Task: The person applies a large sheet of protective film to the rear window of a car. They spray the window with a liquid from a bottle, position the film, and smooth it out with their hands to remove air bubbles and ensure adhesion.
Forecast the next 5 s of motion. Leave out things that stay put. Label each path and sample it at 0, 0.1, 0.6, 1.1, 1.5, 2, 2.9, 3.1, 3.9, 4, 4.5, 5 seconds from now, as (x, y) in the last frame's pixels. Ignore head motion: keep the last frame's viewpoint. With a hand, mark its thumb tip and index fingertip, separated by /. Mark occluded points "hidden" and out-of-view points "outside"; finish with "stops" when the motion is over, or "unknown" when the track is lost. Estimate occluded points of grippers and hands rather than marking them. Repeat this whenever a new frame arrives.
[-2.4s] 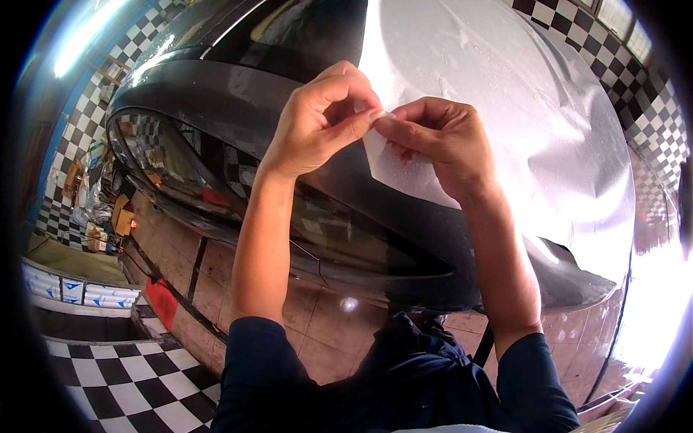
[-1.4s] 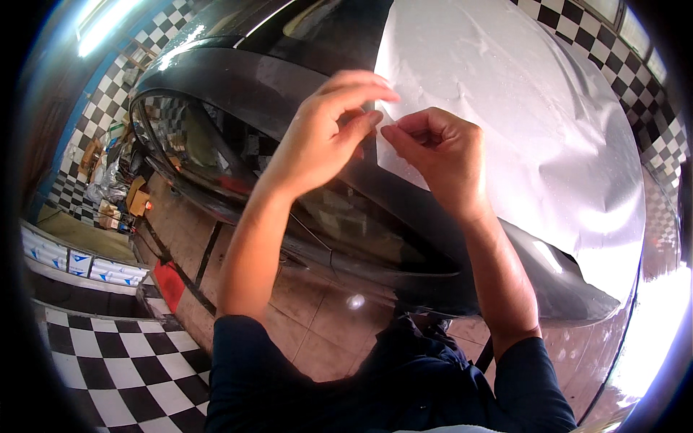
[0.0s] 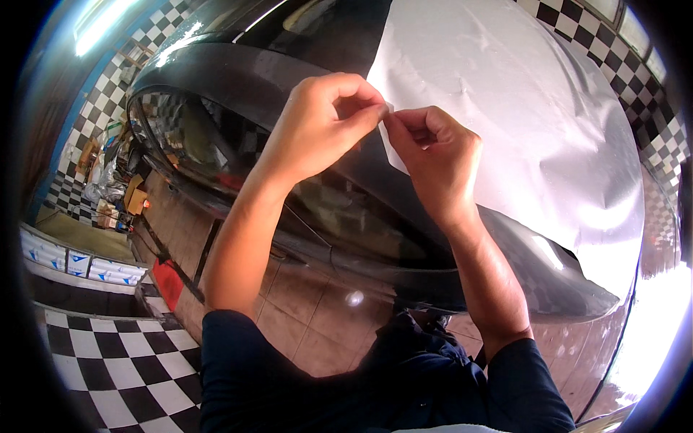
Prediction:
large film sheet with white backing: (511, 128) (508, 129) (509, 129) (511, 129) (511, 129) (510, 126) (515, 125) (518, 126) (532, 119) (533, 118) (555, 128) (562, 124)
clear protective film: hidden hidden hidden hidden hidden hidden (361, 108) (365, 117) (360, 117) (364, 115) (389, 107) (384, 102)
left hand: (377, 111)/(378, 111) (377, 112)/(377, 113) (365, 115)/(371, 113) (358, 116)/(362, 116) (361, 117)/(360, 117) (358, 117)/(363, 116) (348, 114)/(357, 111) (349, 110)/(361, 111) (349, 114)/(352, 116) (345, 115)/(347, 118) (338, 116)/(339, 121) (330, 123)/(331, 127)
right hand: (393, 124)/(398, 123) (391, 127)/(397, 125) (385, 130)/(390, 130) (380, 130)/(388, 135) (377, 132)/(386, 136) (377, 134)/(377, 125) (382, 112)/(380, 120) (380, 119)/(380, 121) (378, 107)/(386, 111) (395, 106)/(404, 111) (496, 113)/(501, 119) (493, 110)/(498, 111)

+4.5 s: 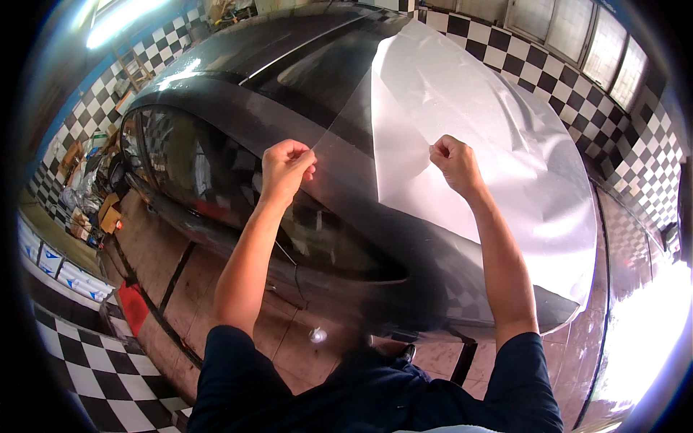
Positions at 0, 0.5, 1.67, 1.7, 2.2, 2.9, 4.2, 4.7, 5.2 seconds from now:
large film sheet with white backing: (482, 157) (490, 154) (512, 172) (512, 173) (517, 172) (506, 159) (500, 151) (478, 154) (484, 149)
clear protective film: (349, 146) (346, 143) (417, 152) (418, 152) (417, 146) (375, 132) (367, 135) (345, 150) (367, 146)
left hand: (312, 150)/(312, 154) (305, 156)/(305, 160) (424, 146)/(412, 129) (424, 142)/(413, 127) (426, 133)/(421, 133) (322, 132)/(317, 134) (316, 148)/(310, 152) (345, 148)/(328, 139) (361, 139)/(362, 123)
right hand: (431, 150)/(437, 155) (431, 149)/(435, 150) (494, 157)/(485, 160) (494, 157)/(485, 160) (496, 159)/(489, 162) (479, 160)/(480, 166) (465, 148)/(468, 152) (432, 135)/(433, 122) (344, 108)/(374, 96)

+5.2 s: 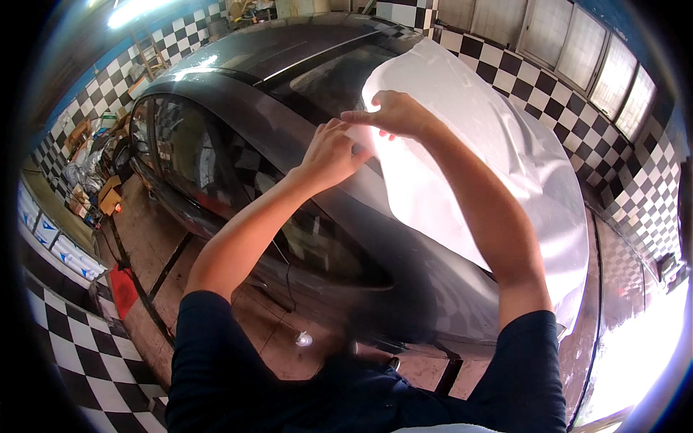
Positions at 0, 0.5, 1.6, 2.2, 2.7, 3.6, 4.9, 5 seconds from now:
large film sheet with white backing: (476, 168) (480, 173) (461, 176) (470, 175) (473, 174) (488, 174) (500, 181) (500, 183)
clear protective film: (366, 157) (377, 146) (361, 154) (367, 156) (370, 149) (365, 153) (382, 157) (382, 159)
left hand: (362, 150)/(364, 135) (352, 113)/(344, 107) (335, 154)/(314, 148) (335, 160)/(317, 154) (342, 149)/(335, 155) (316, 159)/(313, 173) (310, 161)/(307, 174) (308, 163)/(305, 175)
right hand: (347, 119)/(378, 110) (423, 108)/(426, 110) (416, 116)/(419, 115) (416, 109)/(420, 109) (406, 102)/(414, 108) (439, 129)/(443, 137) (485, 150)/(489, 159) (498, 158)/(501, 167)

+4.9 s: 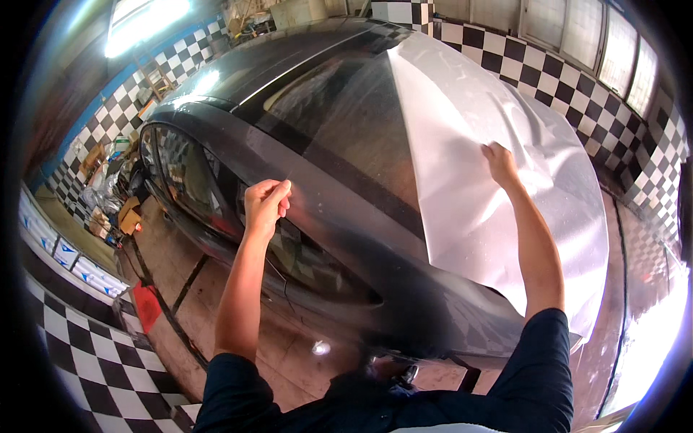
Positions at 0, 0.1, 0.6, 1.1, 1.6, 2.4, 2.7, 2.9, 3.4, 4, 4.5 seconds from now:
large film sheet with white backing: (504, 179) (505, 181) (510, 176) (517, 186) (519, 180) (525, 189) (526, 186) (525, 190) (505, 197) (506, 191) (511, 193)
clear protective film: (363, 168) (363, 170) (370, 167) (391, 175) (395, 171) (395, 160) (391, 164) (393, 170) (394, 171) (397, 171) (409, 181)
left hand: (288, 181)/(287, 193) (286, 182)/(285, 195) (287, 181)/(286, 193) (282, 182)/(281, 194) (279, 181)/(277, 191) (274, 155)/(274, 168) (273, 157)/(271, 171) (283, 179)/(281, 192) (269, 178)/(268, 191) (265, 179)/(264, 192) (263, 180)/(262, 193)
right hand: (484, 146)/(489, 155) (499, 153)/(504, 163) (507, 161)/(511, 168) (545, 185)/(548, 192) (553, 182)/(554, 188) (579, 160)/(577, 170) (582, 155)/(580, 166) (570, 175)/(569, 184) (546, 189)/(548, 195) (554, 186)/(555, 192) (569, 183)/(572, 190)

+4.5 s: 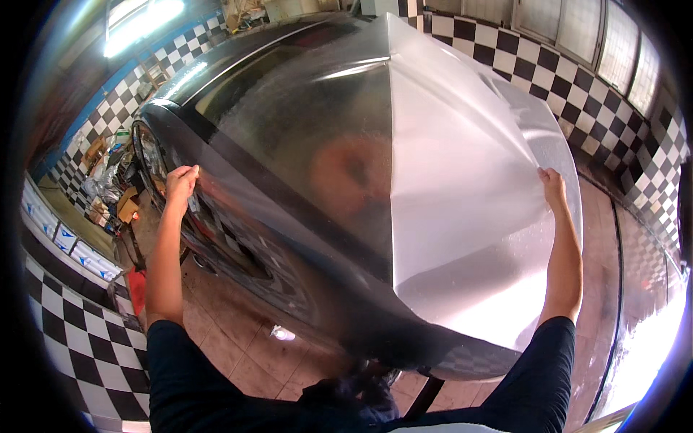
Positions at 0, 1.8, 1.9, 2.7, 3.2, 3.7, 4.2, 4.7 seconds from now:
clear protective film: (312, 162) (298, 122) stops
left hand: (197, 165)/(196, 177) (441, 413)/(439, 404) outside/(457, 429) (558, 397)/(552, 392) (594, 312)/(588, 311) (601, 222)/(596, 222) (582, 150)/(578, 152) (547, 105)/(544, 106)
right hand: (537, 171)/(542, 180) (505, 381)/(507, 378) (499, 396)/(502, 394) (555, 402)/(554, 402) (593, 347)/(594, 347) (603, 281)/(602, 282) (562, 149)/(561, 148) (547, 144)/(548, 148)

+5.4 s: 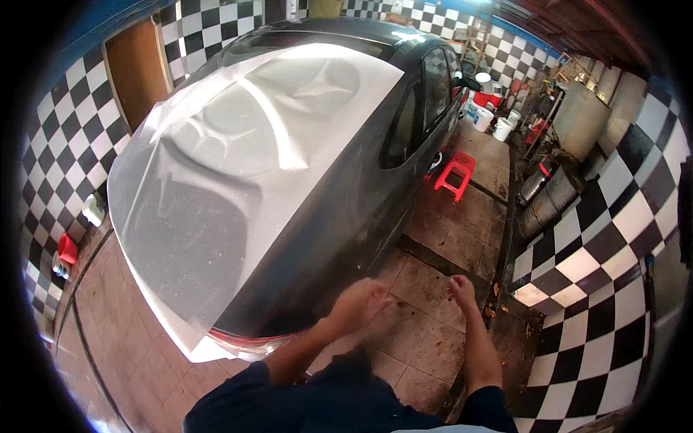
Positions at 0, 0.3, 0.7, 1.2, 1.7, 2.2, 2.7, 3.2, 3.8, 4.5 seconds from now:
large film sheet with white backing: (233, 168) (233, 168) (233, 168) (233, 155) (226, 156) (241, 154) (225, 166) (233, 159) (246, 176) (242, 182)
left hand: (387, 302)/(383, 294) (419, 216)/(412, 206) (381, 120)/(375, 103) (363, 113)/(363, 111) (363, 117)/(364, 115) (379, 107)/(375, 96) (383, 90)/(386, 88) (375, 85)/(367, 82) (307, 55)/(304, 47) (304, 54)/(304, 54)
right hand: (454, 277)/(453, 278) (468, 188)/(465, 191) (412, 79)/(411, 84) (380, 73)/(382, 79) (381, 81)/(385, 90) (389, 77)/(400, 82) (387, 65)/(394, 70) (391, 88)/(396, 94) (332, 43)/(334, 46) (295, 51)/(295, 49)

